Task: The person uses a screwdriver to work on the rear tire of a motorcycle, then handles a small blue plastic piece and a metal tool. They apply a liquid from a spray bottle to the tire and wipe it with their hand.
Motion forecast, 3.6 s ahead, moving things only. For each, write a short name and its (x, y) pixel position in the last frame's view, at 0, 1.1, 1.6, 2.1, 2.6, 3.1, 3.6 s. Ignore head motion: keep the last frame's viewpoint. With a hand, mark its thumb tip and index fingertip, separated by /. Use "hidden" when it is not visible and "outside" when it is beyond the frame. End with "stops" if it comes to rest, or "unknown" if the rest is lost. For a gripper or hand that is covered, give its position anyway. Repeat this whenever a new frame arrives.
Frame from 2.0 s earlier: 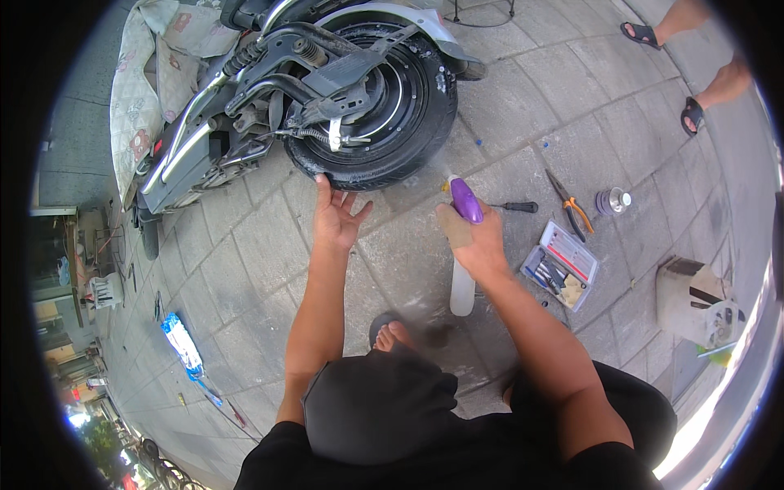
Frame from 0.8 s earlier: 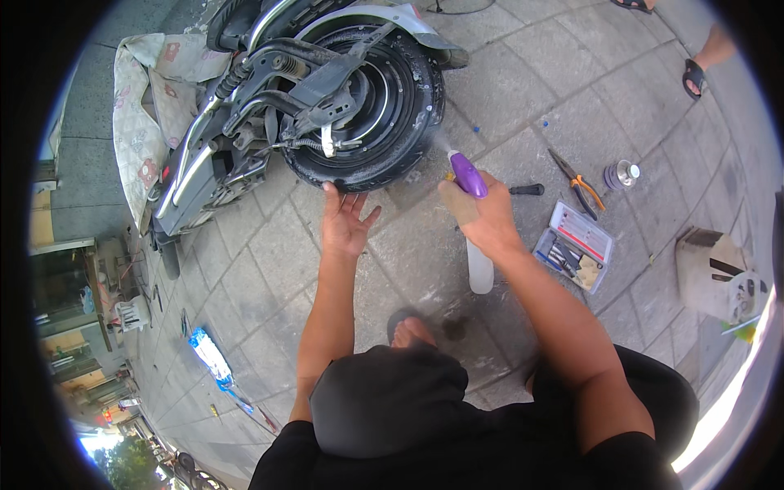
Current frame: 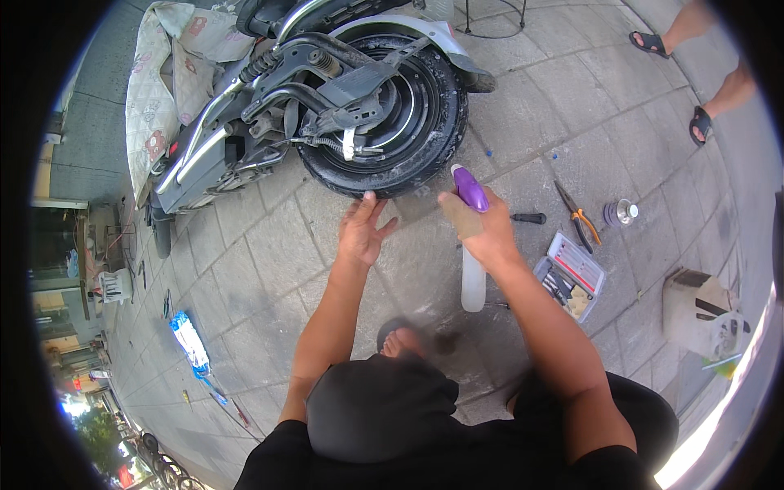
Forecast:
spray bottle with purple trigger head: (473, 239) (473, 224) (478, 219) (478, 219) (479, 220) (472, 219) (463, 220)
left hand: (369, 191)/(374, 188) (344, 183)/(350, 186) (362, 184)/(361, 189) (364, 185)/(357, 187) (348, 182)/(351, 184) (356, 188)/(365, 189) (349, 187)/(359, 186)
right hand: (444, 195)/(450, 203) (447, 180)/(456, 190) (456, 173)/(464, 187) (454, 176)/(461, 186) (460, 175)/(465, 180) (447, 170)/(455, 183) (439, 177)/(448, 183)

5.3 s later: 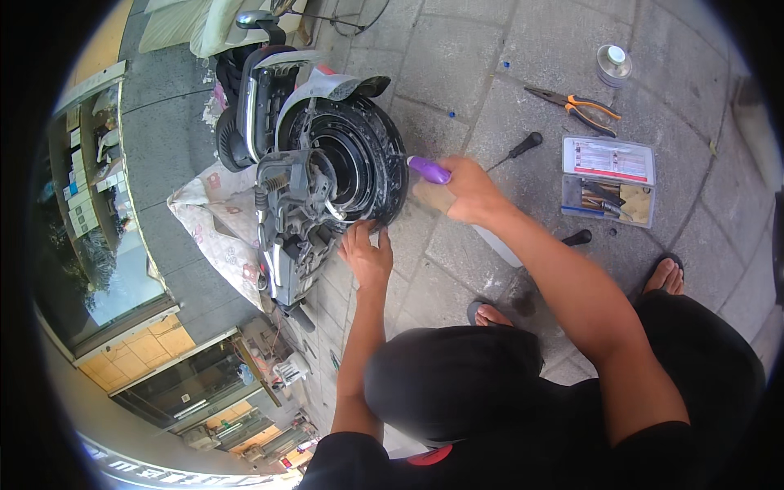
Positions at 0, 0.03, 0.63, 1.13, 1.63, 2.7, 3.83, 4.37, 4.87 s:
spray bottle with purple trigger head: (463, 211) (462, 211) (465, 206) (458, 204) (464, 205) (459, 196) (447, 187) (607, 112) (684, 119)
left hand: (386, 224)/(375, 215) (386, 226)/(373, 216) (391, 222)/(373, 210) (392, 221)/(377, 207) (394, 213)/(378, 199) (388, 227)/(372, 213) (384, 236)/(370, 220) (396, 195)/(370, 178) (367, 190)/(356, 183)
right hand: (422, 185)/(435, 188) (422, 186)/(435, 189) (423, 180)/(436, 186) (416, 183)/(432, 183) (420, 184)/(437, 181) (414, 174)/(431, 174) (401, 166)/(415, 163) (542, 81)/(549, 74) unknown

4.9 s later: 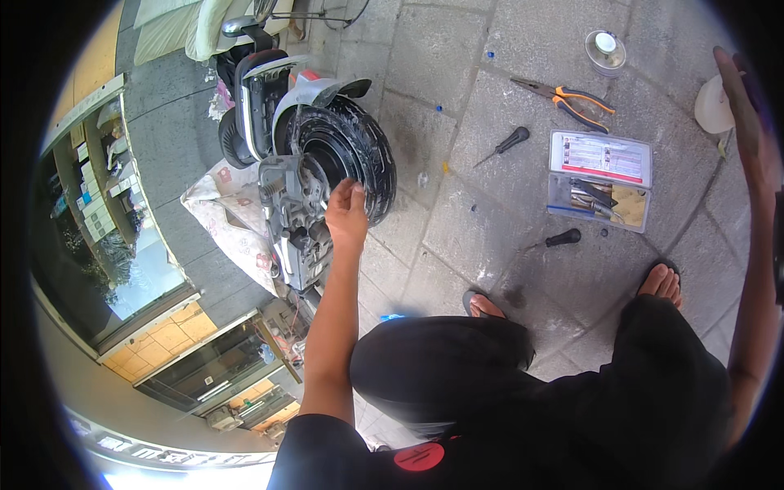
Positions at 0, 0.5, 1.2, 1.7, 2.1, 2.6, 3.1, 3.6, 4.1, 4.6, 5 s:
spray bottle with purple trigger head: (666, 121) (736, 126) stops
left hand: (358, 189)/(350, 182) (366, 196)/(354, 190) (382, 190)/(367, 183) (374, 216)/(361, 208) (374, 182)/(359, 177) (375, 181)/(361, 173) (376, 185)/(361, 174) (379, 198)/(365, 186) (369, 228)/(357, 217) (373, 210)/(359, 201) (372, 185)/(357, 179)

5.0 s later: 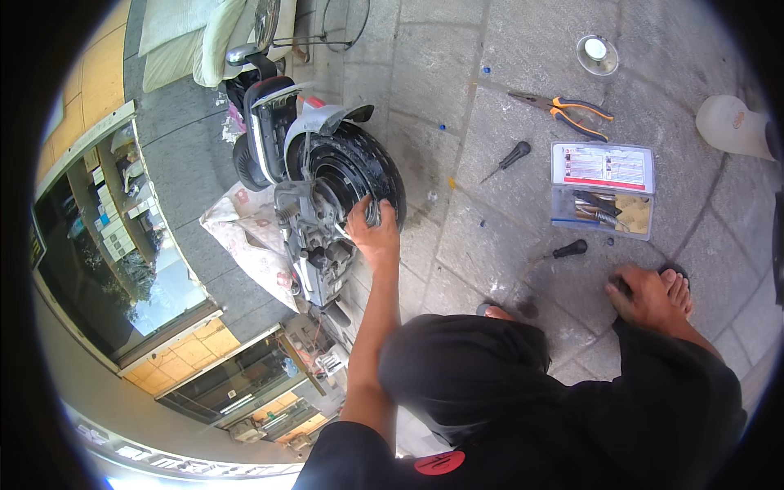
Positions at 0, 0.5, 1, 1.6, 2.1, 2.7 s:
left hand: (384, 205)/(369, 199) (390, 206)/(377, 197) (392, 245)/(382, 235) (392, 207)/(377, 197) (395, 208)/(381, 198) (392, 236)/(378, 226)

